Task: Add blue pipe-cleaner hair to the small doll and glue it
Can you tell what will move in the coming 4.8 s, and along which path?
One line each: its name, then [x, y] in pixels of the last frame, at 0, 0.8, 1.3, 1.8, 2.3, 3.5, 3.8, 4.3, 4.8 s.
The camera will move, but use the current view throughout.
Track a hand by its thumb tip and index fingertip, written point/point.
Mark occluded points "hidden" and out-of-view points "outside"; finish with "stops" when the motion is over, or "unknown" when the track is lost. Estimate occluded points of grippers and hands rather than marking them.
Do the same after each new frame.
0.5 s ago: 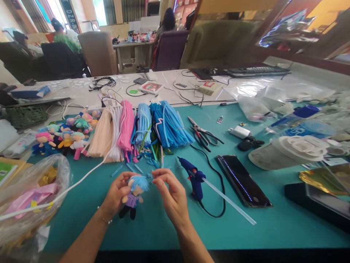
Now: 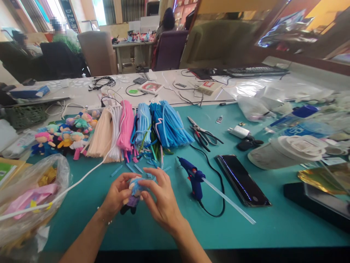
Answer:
small doll with blue hair and purple top: [133, 195] [134, 196] [129, 187] [130, 182] [133, 180] [125, 176] [123, 178] [119, 180] [120, 181]
left hand: [133, 188]/[135, 176] [133, 184]/[133, 176] [125, 175]/[126, 167] [123, 172]/[123, 158] [127, 172]/[126, 157] [123, 170]/[120, 157] [122, 172]/[118, 156] [116, 172]/[116, 156] [118, 174]/[120, 162]
right hand: [143, 189]/[136, 183] [142, 188]/[135, 181] [158, 184]/[153, 191] [142, 180]/[143, 171] [136, 175]/[136, 170] [170, 156]/[162, 155] [170, 155]/[162, 154] [154, 167]/[151, 168] [155, 171]/[150, 174]

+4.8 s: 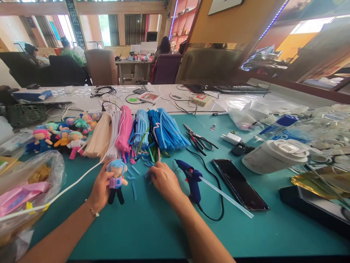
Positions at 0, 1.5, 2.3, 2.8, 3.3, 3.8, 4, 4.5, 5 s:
small doll with blue hair and purple top: [116, 180] [117, 181] [117, 181] [118, 182] [120, 182] [122, 182] [122, 182] [129, 185] [131, 183]
short light-blue pipe-cleaner piece: hidden hidden hidden hidden hidden [149, 159] [144, 165] [141, 173] [137, 186]
left hand: [115, 171]/[117, 161] [117, 173]/[118, 162] [116, 172]/[118, 159] [118, 174]/[119, 161] [125, 176]/[121, 166] [122, 176]/[124, 166] [120, 168]/[124, 166] [125, 178]/[122, 171] [129, 192]/[123, 177]
right hand: [152, 174]/[147, 176] [151, 172]/[139, 167] [156, 167]/[148, 164] [150, 165]/[145, 164] [151, 160]/[147, 162] [150, 160]/[143, 159] [145, 165]/[138, 164] [143, 171]/[143, 183] [139, 183]/[145, 200]

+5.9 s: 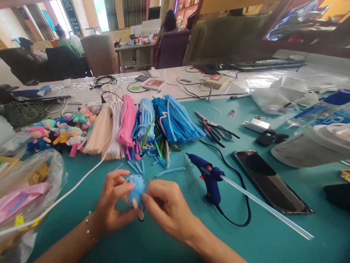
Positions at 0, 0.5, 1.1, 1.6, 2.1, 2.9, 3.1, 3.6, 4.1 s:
small doll with blue hair and purple top: [137, 194] [132, 200] [145, 202] stops
short light-blue pipe-cleaner piece: [142, 194] [147, 185] [136, 191] [136, 190] [135, 192] stops
left hand: [136, 201]/[135, 187] [125, 185]/[124, 173] [130, 189]/[134, 183] [130, 188]/[131, 191] [131, 189]/[131, 194] [129, 188]/[132, 192] [128, 188]/[132, 191] [128, 188]/[131, 191] [127, 191]/[130, 194]
right hand: [144, 192]/[151, 215] [148, 185]/[157, 204] [133, 189]/[139, 209] [136, 191]/[139, 194] [142, 190]/[143, 207] [140, 193]/[141, 207] [138, 194]/[140, 205] [140, 190]/[139, 200] [140, 194]/[137, 206]

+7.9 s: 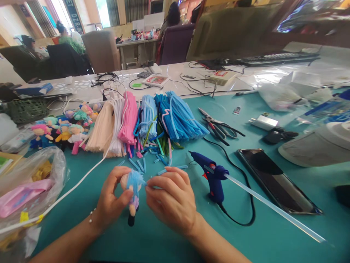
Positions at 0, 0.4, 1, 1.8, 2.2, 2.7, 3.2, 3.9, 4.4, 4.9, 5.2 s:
small doll with blue hair and purple top: [133, 194] [135, 194] [136, 195] [134, 199] [137, 200] [137, 203] [130, 210] [129, 210] [132, 210] stops
left hand: [131, 186]/[130, 173] [132, 190]/[133, 177] [130, 192]/[140, 178] [128, 188]/[139, 183] [130, 187]/[138, 184] [135, 189]/[135, 178] [126, 190]/[134, 177] [129, 191]/[136, 178] [133, 189]/[138, 179] [128, 187]/[136, 175] [128, 186]/[137, 176]
right hand: [149, 181]/[149, 196] [147, 182]/[147, 196] [145, 188]/[141, 197] [145, 183]/[142, 187] [142, 185]/[139, 190] [139, 193]/[137, 198] [147, 184]/[144, 187] [137, 193]/[131, 196] [140, 191]/[135, 197] [153, 174]/[148, 181] [153, 173]/[149, 181]

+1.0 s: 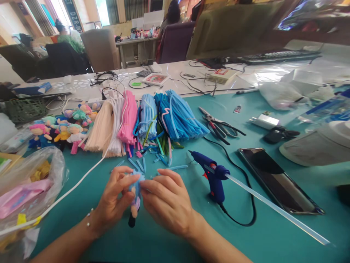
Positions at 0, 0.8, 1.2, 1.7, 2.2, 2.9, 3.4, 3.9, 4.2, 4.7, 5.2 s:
small doll with blue hair and purple top: [135, 196] [133, 200] [136, 200] [137, 203] [131, 211] [129, 211] [132, 210] [132, 213] [134, 211] [137, 198] [133, 183]
left hand: [130, 192]/[140, 178] [128, 188]/[139, 183] [129, 187]/[138, 184] [134, 190]/[135, 178] [125, 191]/[133, 177] [129, 192]/[136, 178] [133, 189]/[138, 179] [127, 187]/[135, 175] [127, 186]/[136, 176] [130, 190]/[136, 176] [134, 195]/[126, 173]
right hand: [144, 188]/[140, 198] [145, 184]/[141, 187] [141, 185]/[138, 190] [138, 193]/[136, 198] [147, 185]/[144, 187] [137, 194]/[131, 196] [139, 192]/[134, 197] [153, 175]/[147, 181] [153, 173]/[148, 181] [142, 191]/[142, 197] [142, 187]/[142, 196]

